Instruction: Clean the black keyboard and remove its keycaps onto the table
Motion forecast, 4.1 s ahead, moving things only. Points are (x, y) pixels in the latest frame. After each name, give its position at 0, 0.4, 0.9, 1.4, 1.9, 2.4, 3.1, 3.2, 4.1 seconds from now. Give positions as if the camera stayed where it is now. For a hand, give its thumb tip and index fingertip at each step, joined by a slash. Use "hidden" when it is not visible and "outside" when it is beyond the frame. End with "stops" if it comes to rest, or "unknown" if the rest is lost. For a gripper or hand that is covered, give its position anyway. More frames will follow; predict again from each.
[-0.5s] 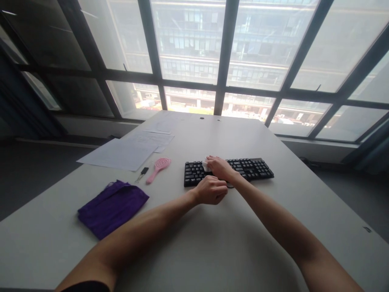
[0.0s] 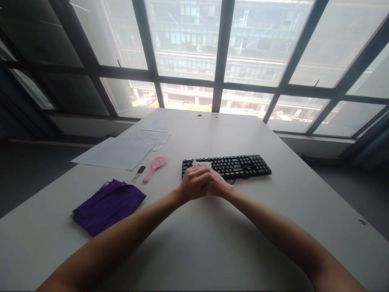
white cleaning wipe: (202, 165) (201, 165) (212, 166) (235, 161) (230, 159) (233, 165) (232, 161) (235, 163) (246, 168)
left hand: (211, 178)/(212, 183) (198, 182)/(201, 170) (210, 184)/(212, 172) (240, 173)/(234, 159) (231, 174)/(228, 161) (230, 176)/(229, 165) (228, 170)/(230, 162) (231, 168)/(232, 160) (242, 186)/(243, 173)
right hand: (200, 179)/(193, 172) (201, 178)/(199, 165) (219, 179)/(208, 170) (241, 169)/(233, 159) (231, 171)/(226, 161) (235, 176)/(227, 169) (238, 168)/(229, 163) (242, 164)/(233, 161) (250, 183)/(241, 171)

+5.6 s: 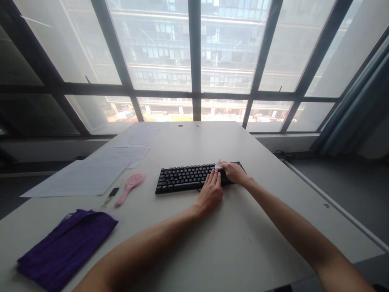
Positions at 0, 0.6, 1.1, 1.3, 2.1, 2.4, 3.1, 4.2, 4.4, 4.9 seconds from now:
white cleaning wipe: (219, 165) (217, 165) (229, 175) (230, 176) (235, 173) (244, 159) (234, 170) (228, 173) (232, 172) (234, 171)
left hand: (220, 188)/(220, 174) (219, 190)/(219, 174) (219, 191)/(222, 175) (220, 191)/(222, 177) (224, 192)/(228, 179) (223, 192)/(228, 179) (223, 192)/(228, 178) (226, 190)/(230, 180) (227, 191)/(230, 176) (226, 192)/(231, 180)
right hand: (225, 167)/(218, 166) (223, 168)/(216, 165) (234, 186)/(222, 179) (234, 189)/(222, 182) (246, 175)/(237, 170) (250, 168)/(243, 158) (238, 178)/(232, 171) (230, 183)/(224, 182) (240, 176)/(233, 170) (236, 178)/(233, 169)

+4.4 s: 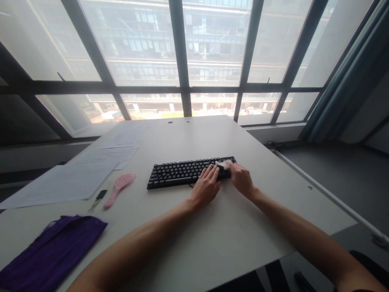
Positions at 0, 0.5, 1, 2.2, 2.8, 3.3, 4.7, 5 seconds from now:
white cleaning wipe: (222, 165) (224, 164) (224, 167) (229, 162) (228, 165) (229, 168) (206, 168) (210, 168)
left hand: (219, 183)/(221, 169) (218, 184)/(222, 173) (219, 187)/(224, 174) (219, 189)/(227, 178) (219, 189)/(226, 177) (220, 188)/(227, 178) (202, 182)/(209, 173) (205, 180)/(208, 173)
right hand: (231, 168)/(224, 163) (227, 170)/(224, 162) (227, 177)/(222, 168) (232, 168)/(229, 161) (231, 174)/(226, 165) (232, 180)/(227, 166) (211, 179)/(201, 175) (211, 178)/(205, 176)

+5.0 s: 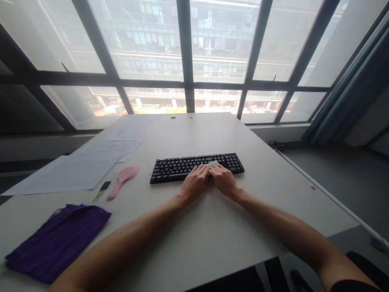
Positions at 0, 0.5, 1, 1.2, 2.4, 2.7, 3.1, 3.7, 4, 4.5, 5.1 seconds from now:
white cleaning wipe: (212, 165) (227, 153) (211, 169) (223, 154) (215, 155) (216, 155) (232, 152) (233, 164) (219, 163) (180, 167) (172, 171)
left hand: (207, 176)/(211, 169) (207, 179)/(211, 168) (202, 180)/(207, 164) (205, 180)/(211, 166) (205, 181)/(211, 169) (205, 182)/(211, 169) (205, 181)/(210, 169) (205, 181)/(210, 169) (205, 181)/(210, 167) (170, 185)/(175, 171) (160, 188)/(166, 174)
right hand: (213, 174)/(207, 172) (233, 156)/(230, 152) (214, 176)/(203, 175) (229, 157)/(223, 153) (220, 156)/(213, 155) (221, 157)/(214, 156) (237, 156)/(229, 154) (240, 168)/(232, 163) (225, 168)/(217, 163) (177, 177)/(170, 174) (171, 182)/(161, 178)

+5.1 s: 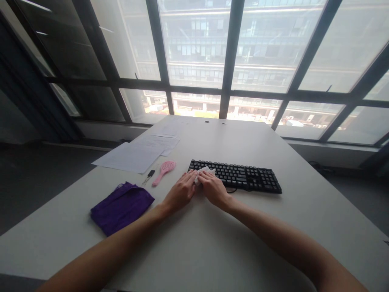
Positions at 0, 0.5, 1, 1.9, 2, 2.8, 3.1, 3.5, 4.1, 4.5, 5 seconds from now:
white cleaning wipe: (205, 172) (232, 171) (199, 168) (195, 163) (193, 163) (232, 167) (201, 171) (215, 178) (230, 175) (201, 172) (236, 176)
left hand: (193, 186)/(200, 174) (192, 183)/(194, 170) (189, 183)/(194, 172) (192, 182)/(195, 178) (191, 181)/(194, 177) (192, 182)/(195, 172) (192, 183)/(196, 171) (200, 189)/(205, 178) (201, 190)/(206, 178) (194, 185)/(199, 171) (200, 190)/(207, 177)
right hand: (203, 183)/(195, 177) (235, 178)/(228, 172) (193, 180)/(186, 175) (193, 170)/(190, 171) (191, 170)/(189, 171) (236, 173)/(228, 168) (195, 182)/(188, 176) (221, 188)/(208, 182) (229, 185)/(219, 178) (193, 184)/(187, 175) (244, 185)/(231, 178)

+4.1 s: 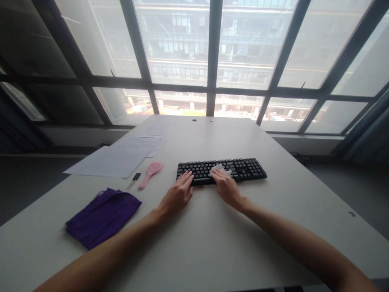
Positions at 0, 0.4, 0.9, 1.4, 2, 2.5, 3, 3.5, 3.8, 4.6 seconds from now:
white cleaning wipe: (219, 170) (190, 170) (225, 171) (256, 169) (256, 167) (233, 163) (250, 166) (246, 170) (232, 170) (191, 172)
left hand: (191, 188)/(196, 176) (183, 184)/(188, 170) (190, 188)/(196, 175) (244, 185)/(246, 173) (243, 188)/(248, 177) (243, 187)/(249, 177) (241, 187)/(247, 177) (239, 185)/(245, 171) (220, 188)/(226, 175) (181, 189)/(187, 175)
right hand: (219, 181)/(209, 174) (183, 184)/(175, 176) (233, 179)/(220, 173) (268, 177)/(256, 169) (262, 174)/(254, 167) (240, 168)/(231, 162) (257, 173)/(247, 166) (250, 178)/(239, 170) (229, 180)/(221, 172) (189, 184)/(179, 175)

